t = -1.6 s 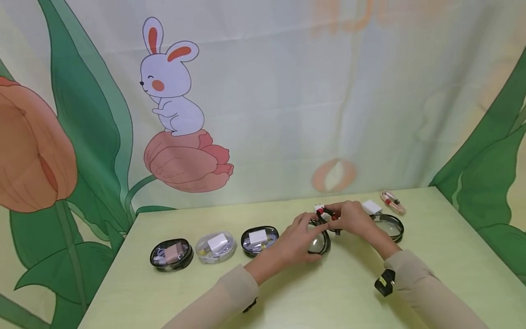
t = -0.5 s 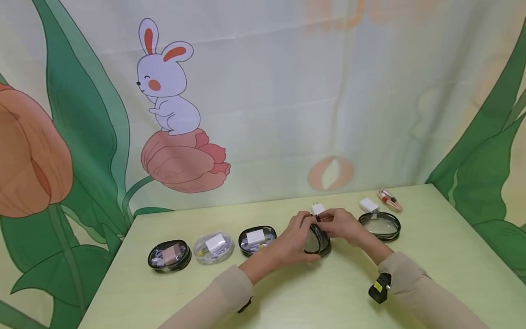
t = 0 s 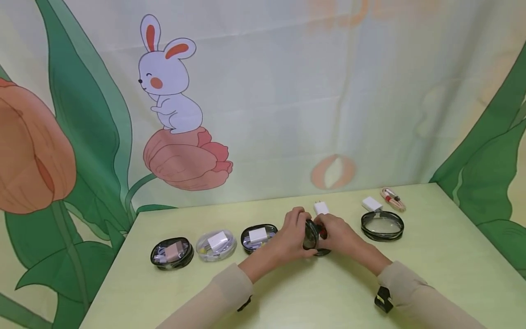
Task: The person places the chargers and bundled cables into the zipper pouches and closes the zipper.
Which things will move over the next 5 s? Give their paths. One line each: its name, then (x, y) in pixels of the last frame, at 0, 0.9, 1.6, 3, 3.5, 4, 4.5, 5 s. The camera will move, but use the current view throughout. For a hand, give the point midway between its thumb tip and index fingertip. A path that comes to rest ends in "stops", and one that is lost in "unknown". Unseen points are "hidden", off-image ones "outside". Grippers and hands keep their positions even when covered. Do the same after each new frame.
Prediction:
black and red bundled cable: (321, 233) (322, 244) stops
right hand: (303, 226) (309, 210) (306, 202) (310, 202) (309, 201) (308, 204) (308, 207) (307, 209)

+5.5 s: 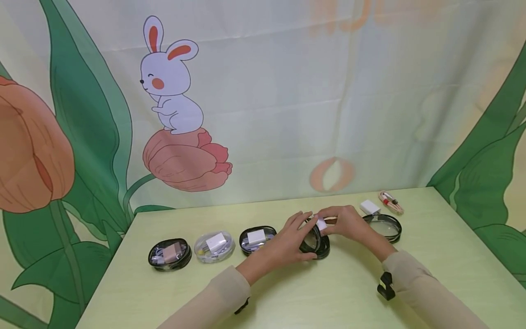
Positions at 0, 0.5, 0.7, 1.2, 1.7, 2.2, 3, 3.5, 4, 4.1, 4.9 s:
white charger: (321, 224) (317, 235) (316, 238) (312, 240) (315, 242) (314, 239) (314, 233) (313, 235) (309, 240) hidden hidden
right hand: (306, 218) (303, 229) (302, 231) (307, 223) (318, 221) (320, 224) (313, 237) (314, 233) (317, 234) stops

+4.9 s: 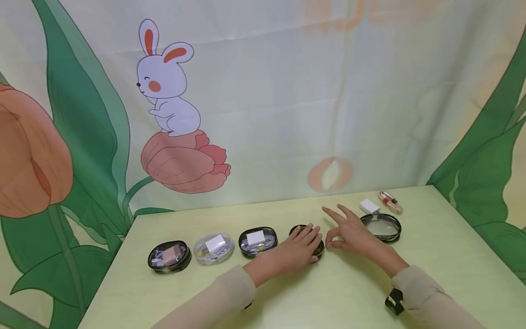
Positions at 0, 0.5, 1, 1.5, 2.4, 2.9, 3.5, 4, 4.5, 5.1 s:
left hand: (308, 236) (306, 230) (302, 235) (302, 231) (301, 232) (305, 233) (301, 231) (298, 234) stops
right hand: (316, 238) (313, 240) (316, 237) (313, 234) (313, 233) (310, 237) (307, 240) (304, 242) (307, 231) (312, 227)

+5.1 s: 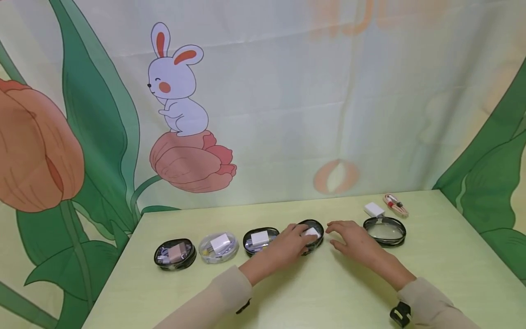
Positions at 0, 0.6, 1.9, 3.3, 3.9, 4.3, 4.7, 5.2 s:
black-rimmed clear zipper pouch: (385, 231) (385, 231) (386, 232) (382, 240) (375, 242) (374, 241) (372, 240) (371, 238)
left hand: (301, 234) (296, 233) (352, 228) (356, 235) (353, 230) (350, 233) (347, 232) (347, 229)
right hand: (316, 228) (334, 213) (385, 220) (385, 223) (383, 226) stops

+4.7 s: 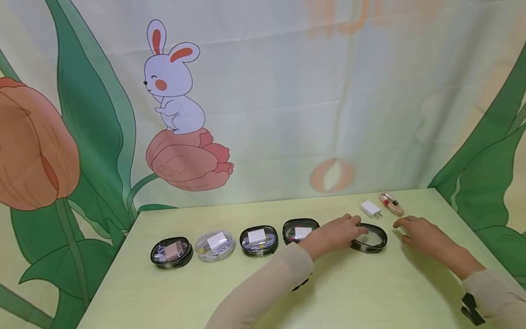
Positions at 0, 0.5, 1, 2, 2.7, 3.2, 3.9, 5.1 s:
left hand: (343, 230) (344, 227) (344, 233) (359, 231) (360, 233) (357, 230) (357, 231) (362, 233)
right hand: (378, 225) (376, 226) (374, 227) (374, 199) (374, 197) (370, 198) (371, 200) (375, 195)

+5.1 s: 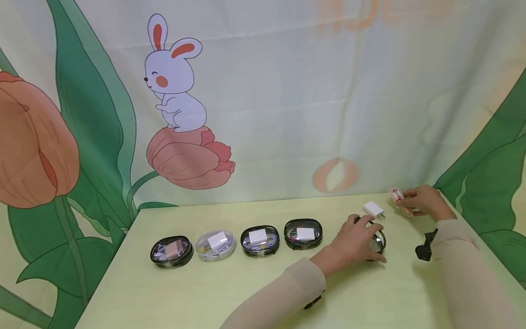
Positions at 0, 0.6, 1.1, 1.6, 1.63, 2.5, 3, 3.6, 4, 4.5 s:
pink bundled cable: (400, 201) (400, 209) (396, 213) (385, 224) (384, 225) (372, 238) (371, 241) (371, 244) stops
left hand: (365, 235) (364, 234) (363, 235) (361, 233) (361, 233) (351, 228) (347, 227) (349, 229) stops
right hand: (377, 196) (376, 203) (374, 208) (364, 214) (363, 214) (351, 227) (348, 232) (350, 228) (351, 222) (355, 201)

